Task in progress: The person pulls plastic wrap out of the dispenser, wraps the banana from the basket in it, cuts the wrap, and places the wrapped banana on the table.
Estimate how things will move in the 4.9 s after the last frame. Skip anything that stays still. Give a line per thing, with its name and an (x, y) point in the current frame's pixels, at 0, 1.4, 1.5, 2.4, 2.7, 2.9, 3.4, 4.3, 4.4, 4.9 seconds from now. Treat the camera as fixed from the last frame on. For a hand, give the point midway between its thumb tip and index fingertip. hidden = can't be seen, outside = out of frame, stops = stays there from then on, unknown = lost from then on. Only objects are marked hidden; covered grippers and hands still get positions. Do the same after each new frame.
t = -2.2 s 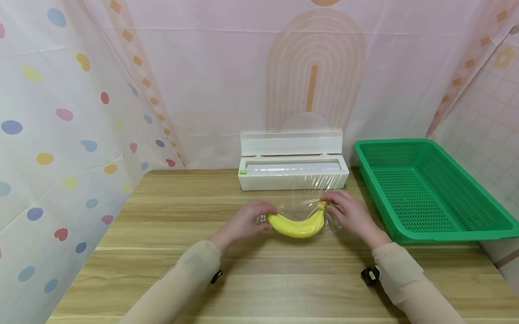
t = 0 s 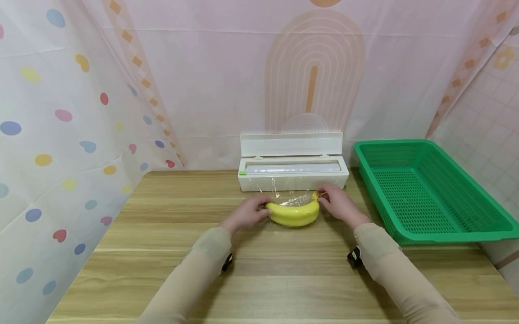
yellow banana bunch: (294, 215) (289, 192) (288, 192) (289, 203) stops
clear plastic wrap sheet: (294, 200) (289, 189) (288, 189) (290, 192) (291, 192) (290, 192) (286, 190) stops
left hand: (262, 207) (255, 194) (255, 193) (255, 191) (255, 192) (254, 192) (245, 195) (236, 175) stops
right hand: (306, 194) (301, 187) (300, 187) (299, 194) (300, 194) (301, 193) (301, 191) (291, 183) (289, 182) (279, 182)

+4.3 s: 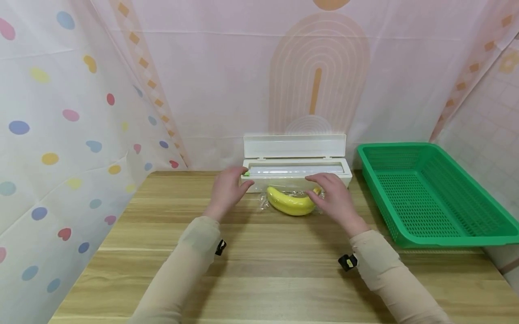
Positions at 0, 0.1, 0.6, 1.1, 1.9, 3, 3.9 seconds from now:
right hand: (294, 185) (292, 184) (282, 183) (274, 184) (266, 180) (246, 170) (237, 170)

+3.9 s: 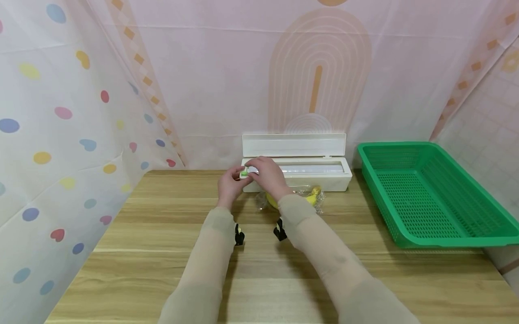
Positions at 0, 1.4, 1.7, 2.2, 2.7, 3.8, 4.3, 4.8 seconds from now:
right hand: (236, 170) (230, 172) (230, 175) (231, 174) (231, 174) (238, 176) (240, 175) (250, 174)

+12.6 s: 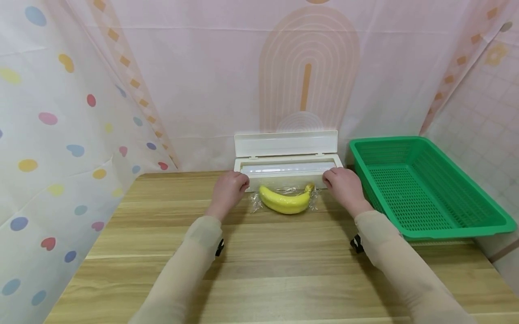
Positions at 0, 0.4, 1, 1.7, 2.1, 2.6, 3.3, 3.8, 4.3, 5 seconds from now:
yellow banana bunch: (285, 203) (285, 203) (285, 203) (285, 203) (285, 203) (285, 203) (285, 208) (284, 208) (285, 210) (291, 214)
clear plastic wrap sheet: (286, 191) (286, 192) (285, 194) (285, 195) (285, 195) (285, 196) (286, 196) (285, 196) (285, 197) (289, 202)
left hand: (234, 185) (234, 189) (237, 195) (234, 201) (238, 203) (229, 206) (254, 200) (261, 202) (260, 204) (268, 215)
right hand: (314, 181) (314, 186) (313, 194) (310, 200) (308, 201) (313, 203) (290, 199) (280, 205) (281, 207) (286, 214)

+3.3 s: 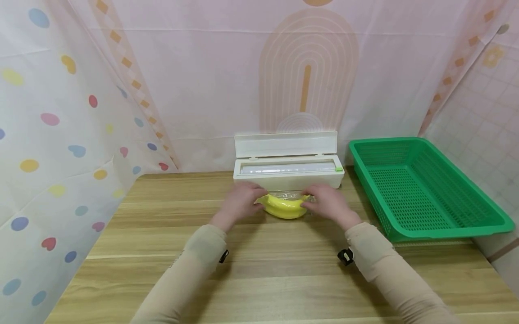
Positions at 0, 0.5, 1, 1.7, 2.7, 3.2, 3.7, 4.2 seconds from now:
yellow banana bunch: (285, 208) (284, 208) (285, 210) (291, 214) (297, 225) stops
clear plastic wrap sheet: (285, 196) (285, 196) (285, 197) (289, 203) (302, 220) (302, 220) (302, 222) (303, 226)
left hand: (254, 200) (261, 202) (260, 204) (268, 215) (269, 196) (273, 205) (276, 204) (277, 207)
right hand: (290, 200) (280, 205) (281, 208) (285, 214) (293, 213) (284, 194) (281, 198) (281, 204)

